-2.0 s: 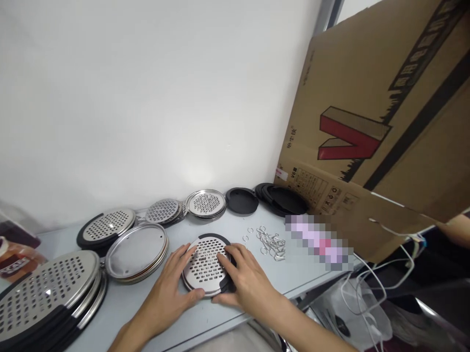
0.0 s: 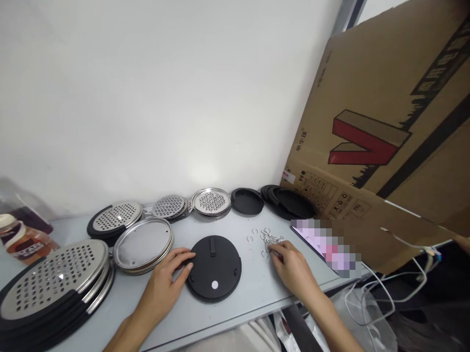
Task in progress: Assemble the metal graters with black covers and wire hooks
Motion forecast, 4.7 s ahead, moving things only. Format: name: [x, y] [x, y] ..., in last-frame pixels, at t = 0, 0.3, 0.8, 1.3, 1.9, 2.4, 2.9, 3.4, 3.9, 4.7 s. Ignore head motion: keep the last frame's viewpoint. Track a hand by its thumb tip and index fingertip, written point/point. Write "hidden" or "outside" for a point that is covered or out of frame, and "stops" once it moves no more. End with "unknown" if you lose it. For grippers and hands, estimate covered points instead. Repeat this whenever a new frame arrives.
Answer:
small wire hook: hidden hidden hidden hidden [252, 233] [256, 228] [209, 227] [207, 235] stops
left hand: [190, 263]/[195, 256] [189, 263]/[195, 256] [190, 260]/[194, 252] [251, 254]/[251, 250] [254, 254]/[250, 250] [253, 249]/[251, 247] [203, 229]/[207, 226] [208, 235]/[213, 231] stops
right hand: [275, 252]/[267, 249] [261, 246]/[251, 240] [262, 237]/[254, 233] [254, 238]/[252, 230] [258, 236]/[253, 234] [259, 223]/[260, 225] [213, 229]/[212, 224] [211, 238]/[207, 233] [212, 238]/[210, 236] [212, 239]/[206, 246]

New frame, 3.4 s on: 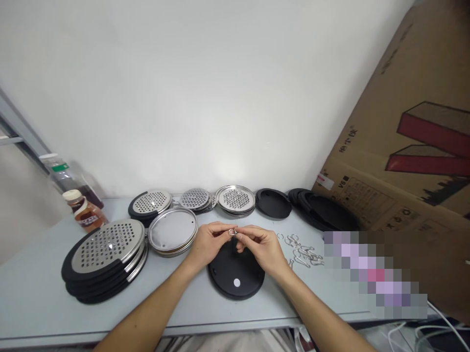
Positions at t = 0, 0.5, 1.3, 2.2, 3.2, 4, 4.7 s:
right hand: [238, 235]/[233, 229] [238, 235]/[235, 233] [238, 237]/[231, 242] [238, 237]/[240, 249] [244, 230]/[239, 229] [245, 235]/[234, 232] [243, 237]/[232, 234]

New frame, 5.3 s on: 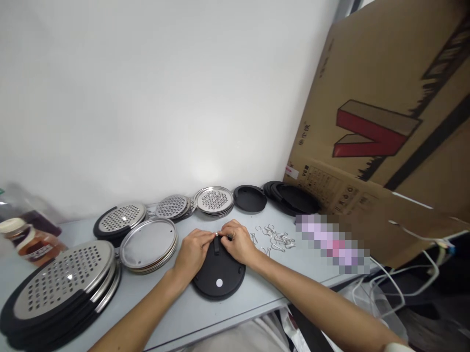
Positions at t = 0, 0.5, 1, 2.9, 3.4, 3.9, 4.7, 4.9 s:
round black cover: [218, 267] [222, 266] [224, 275] hidden [106, 222] stops
round silver metal tray: [148, 243] [148, 243] [148, 243] [148, 243] [148, 243] [149, 241] [214, 260] [222, 263]
left hand: [211, 239]/[220, 237] [221, 263]/[220, 237] [234, 329]/[223, 263] unknown
right hand: [225, 236]/[216, 238] [228, 230]/[222, 227] [225, 237]/[225, 242] [224, 240]/[222, 244] [225, 241]/[222, 244] [233, 263]/[228, 252] [234, 291]/[237, 231] [235, 294]/[232, 236]

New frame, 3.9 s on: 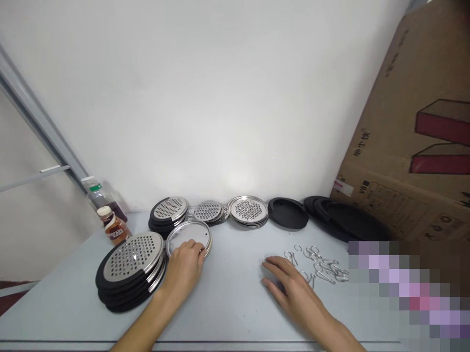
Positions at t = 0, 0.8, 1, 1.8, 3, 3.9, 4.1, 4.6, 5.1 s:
round silver metal tray: [189, 239] [248, 271] [256, 277] [253, 277] [261, 283] [257, 286] [257, 286] [259, 289] [259, 292]
thin perforated metal disc: [208, 210] [208, 210] [208, 210] [210, 208] [262, 278] [257, 280] [257, 280] [259, 284] [260, 287]
left hand: [202, 250]/[205, 253] [258, 294]/[263, 308] [264, 303]/[268, 318] [223, 214]/[205, 198] [267, 325]/[264, 251] [248, 290]/[251, 250] [245, 279]/[252, 252] [246, 296]/[252, 257] [247, 307]/[254, 259]
right hand: [269, 279]/[262, 266] [270, 311]/[274, 246] [271, 315]/[268, 250] [270, 321]/[268, 251] [271, 304]/[266, 257] [270, 303]/[262, 263] [270, 297]/[263, 261] [270, 309]/[262, 262] [273, 320]/[261, 262]

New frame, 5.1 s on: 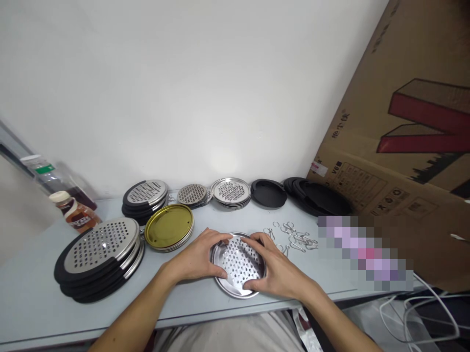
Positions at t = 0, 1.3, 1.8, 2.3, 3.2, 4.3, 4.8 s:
round silver metal tray: [239, 266] [237, 267] [226, 258] [227, 251] [228, 254] [230, 270] [228, 271]
thin perforated metal disc: [239, 262] [236, 263] [226, 256] [228, 248] [231, 251] hidden hidden
perforated metal grater lid: [231, 190] [231, 190] [231, 190] [231, 190] [234, 187] [229, 246] [228, 248]
left hand: [227, 281]/[235, 237] [220, 269]/[233, 248] [214, 266]/[216, 247] [212, 261]/[212, 252] [229, 197]/[233, 200] [206, 241]/[207, 235] [210, 241]/[210, 235]
right hand: [250, 289]/[241, 240] [246, 291]/[238, 242] [246, 286]/[242, 234] [254, 274]/[243, 233] [246, 281]/[248, 252] [254, 242]/[249, 233] [249, 245]/[244, 238]

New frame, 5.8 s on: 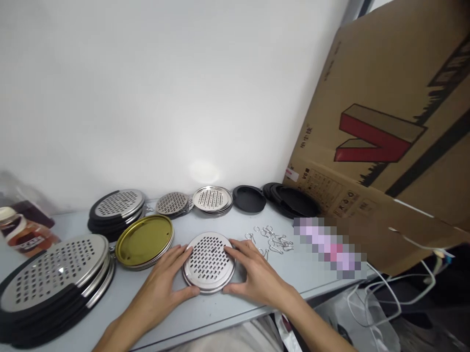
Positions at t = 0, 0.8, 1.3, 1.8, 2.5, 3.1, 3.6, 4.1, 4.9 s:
round black cover: [297, 201] [297, 201] [297, 201] [293, 200] [304, 197] [265, 244] [258, 249] [256, 250] [225, 259]
left hand: [193, 285]/[192, 248] [194, 284]/[198, 251] [197, 286]/[199, 250] [197, 286]/[200, 251] [198, 291]/[200, 253] [198, 294]/[200, 253] [196, 291]/[196, 251] stops
right hand: [226, 295]/[224, 247] [224, 294]/[222, 249] [224, 292]/[222, 249] [288, 195]/[286, 190] [307, 185]/[305, 183] [273, 221]/[272, 216] [269, 227]/[266, 225] [270, 231]/[267, 231] [235, 261]/[236, 235]

